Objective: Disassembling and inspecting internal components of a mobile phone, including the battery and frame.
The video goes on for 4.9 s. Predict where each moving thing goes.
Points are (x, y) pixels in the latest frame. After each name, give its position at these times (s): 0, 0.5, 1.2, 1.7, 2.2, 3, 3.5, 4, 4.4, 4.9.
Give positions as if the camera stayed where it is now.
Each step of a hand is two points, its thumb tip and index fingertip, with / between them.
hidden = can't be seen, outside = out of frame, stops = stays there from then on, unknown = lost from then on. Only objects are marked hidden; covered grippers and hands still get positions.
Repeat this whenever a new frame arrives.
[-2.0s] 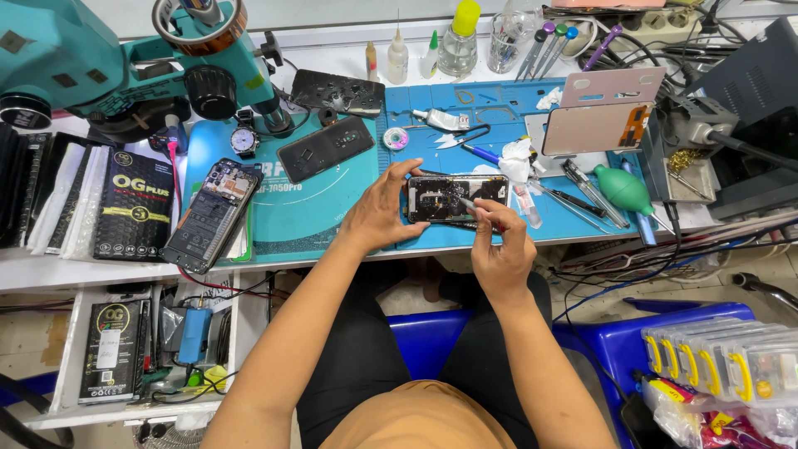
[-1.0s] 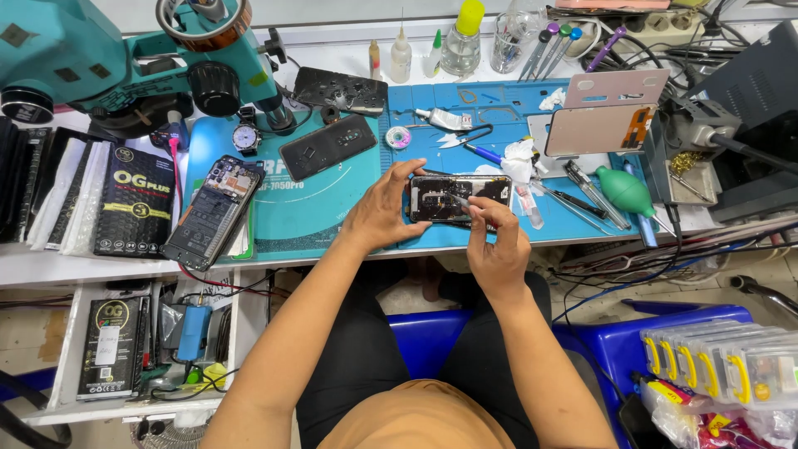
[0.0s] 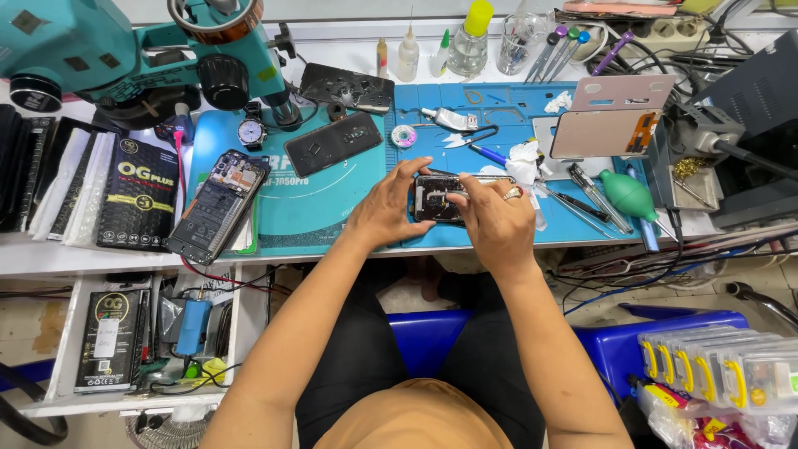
silver precision screwdriver with red cap: (459, 196) (464, 191) (470, 185) (471, 185) (476, 186) (505, 192) (523, 214) (572, 207) (563, 211) (560, 217)
right hand: (455, 193)/(459, 173) (450, 184)/(453, 148) (456, 192)/(464, 176) (465, 190)/(469, 176) (467, 191)/(475, 175) (509, 191)/(526, 177) (542, 211)/(557, 207) (593, 212)/(600, 216) (583, 212)/(592, 217) (581, 213)/(592, 219)

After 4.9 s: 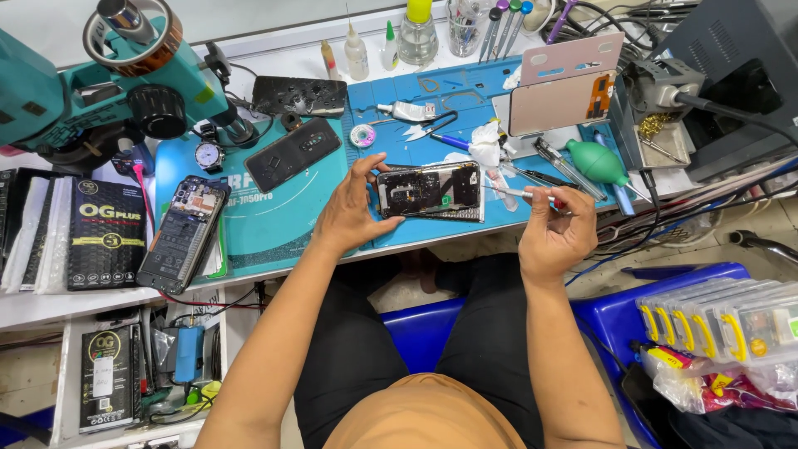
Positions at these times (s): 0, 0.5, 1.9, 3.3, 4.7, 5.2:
silver precision screwdriver with red cap: (522, 195) (521, 205) (475, 212) (452, 189) hidden hidden
left hand: (399, 219)/(382, 156) (397, 219)/(381, 155) (395, 220)/(380, 155) (401, 216)/(392, 177) (379, 178)/(378, 176) (376, 175)/(376, 174)
right hand: (542, 188)/(554, 193) (534, 196)/(547, 201) (487, 201)/(502, 208) (473, 174)/(489, 180) (446, 211)/(441, 165) (450, 214)/(444, 166)

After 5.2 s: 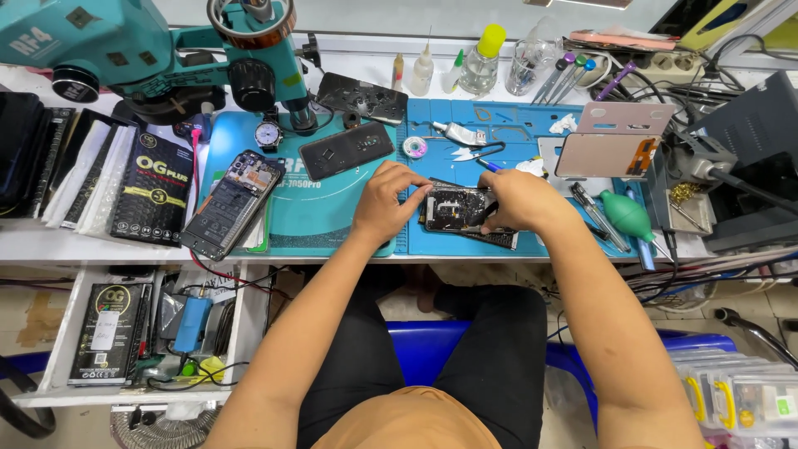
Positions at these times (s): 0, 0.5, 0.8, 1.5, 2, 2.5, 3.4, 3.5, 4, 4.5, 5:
silver precision screwdriver with red cap: hidden hidden (525, 215) (543, 253) (549, 231) (540, 231) (538, 229) (538, 230) (537, 231) (537, 223) (532, 214)
left hand: (427, 186)/(427, 185) (425, 182)/(426, 182) (413, 176)/(413, 174) (486, 217)/(484, 209) (494, 233)/(489, 218) (497, 239)/(491, 225) (493, 237)/(489, 223) (496, 239)/(491, 225) (495, 241)/(492, 223) (478, 220)/(457, 158) (476, 218)/(448, 151)
right hand: (485, 236)/(485, 191) (500, 221)/(497, 212) (497, 214)/(495, 201) (549, 208)/(539, 192) (551, 218)/(571, 223) (534, 218)/(550, 225) (529, 217)/(545, 222) (526, 218)/(543, 222) (518, 219)/(539, 224) (539, 213)/(550, 225) (536, 213)/(545, 224)

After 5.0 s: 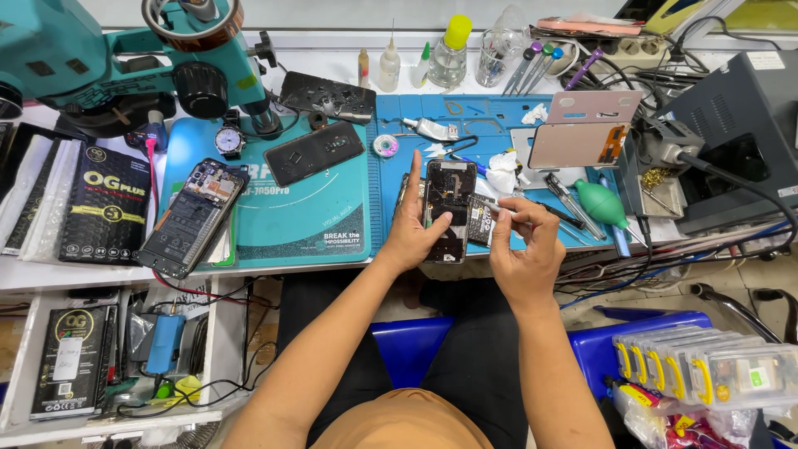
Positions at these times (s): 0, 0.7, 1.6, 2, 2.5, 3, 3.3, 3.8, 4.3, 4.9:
silver precision screwdriver with red cap: (504, 211) (488, 206) (491, 202) (484, 197) (487, 195) (486, 196) (487, 198) (485, 197) (491, 193) (510, 195)
right hand: (507, 210)/(516, 220) (494, 209)/(504, 218) (482, 198)/(507, 183) (482, 196)/(492, 179) (496, 197)/(507, 170) (487, 204)/(505, 184) (492, 203)/(505, 190) (487, 205)/(504, 187) (498, 200)/(510, 185) (525, 200)/(544, 183)

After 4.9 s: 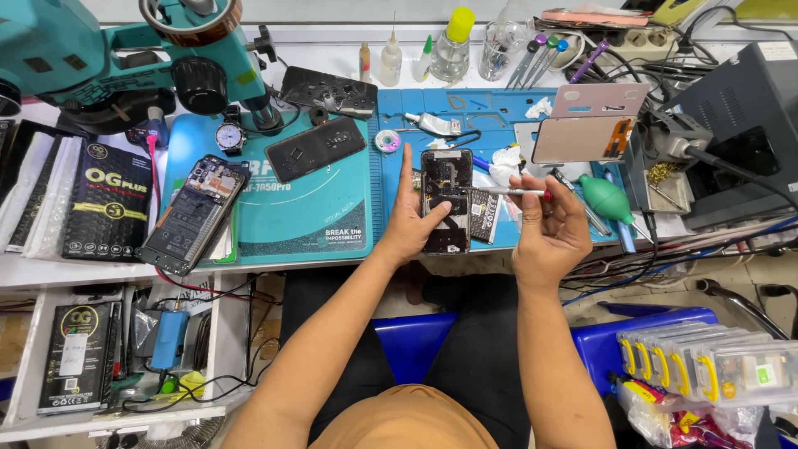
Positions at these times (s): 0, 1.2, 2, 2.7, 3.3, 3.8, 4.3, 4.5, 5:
opened black phone frame with green sticker: (446, 201) (445, 203) (449, 211) (444, 219) (451, 197) (451, 198) (439, 206) (441, 207) (445, 203)
silver precision screwdriver with red cap: (512, 191) (468, 192) (454, 159) (388, 115) (328, 148) (328, 148) (497, 210) (500, 222) (491, 218)
left hand: (452, 211)/(408, 147) (450, 194)/(456, 205) (466, 218)/(463, 217) (464, 213)/(464, 208) (454, 221)/(454, 211) (443, 211)/(444, 195) (441, 198)/(450, 192) (439, 195)/(452, 195) (444, 192)/(453, 198)
right hand: (528, 196)/(548, 179) (464, 206)/(457, 192) (439, 179)/(445, 177) (381, 103)/(366, 91) (332, 144)/(321, 129) (336, 145)/(322, 130) (512, 213)/(522, 196) (511, 228)/(520, 214) (503, 227)/(507, 214)

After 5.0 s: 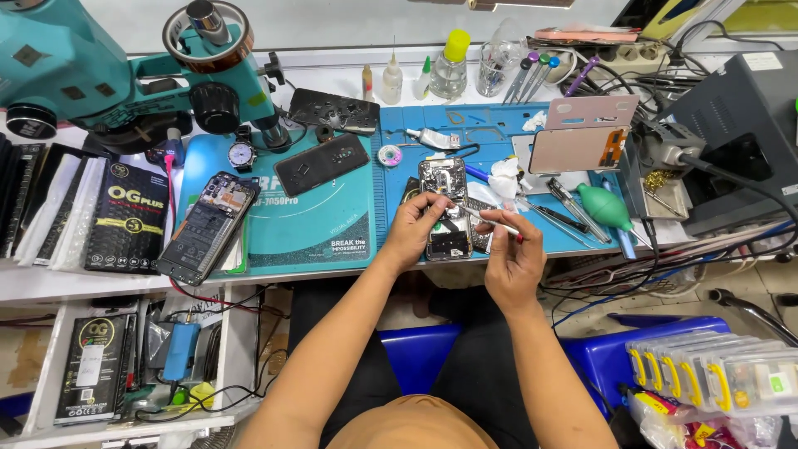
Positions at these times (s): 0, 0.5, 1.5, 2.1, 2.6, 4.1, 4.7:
silver precision screwdriver with red cap: (487, 220) (491, 221) (496, 218) (507, 216) (489, 209) (492, 178) (494, 172)
left hand: (444, 198)/(453, 203) (444, 199)/(452, 207) (452, 209)/(457, 215) (453, 215)/(455, 222) (459, 222)/(458, 225) (462, 231)/(461, 230) (462, 231)/(461, 230)
right hand: (499, 228)/(503, 215) (503, 226)/(508, 212) (509, 215)/(513, 203) (519, 215)/(521, 204) (500, 213)/(498, 203) (486, 176)/(501, 159) (489, 164)/(493, 148)

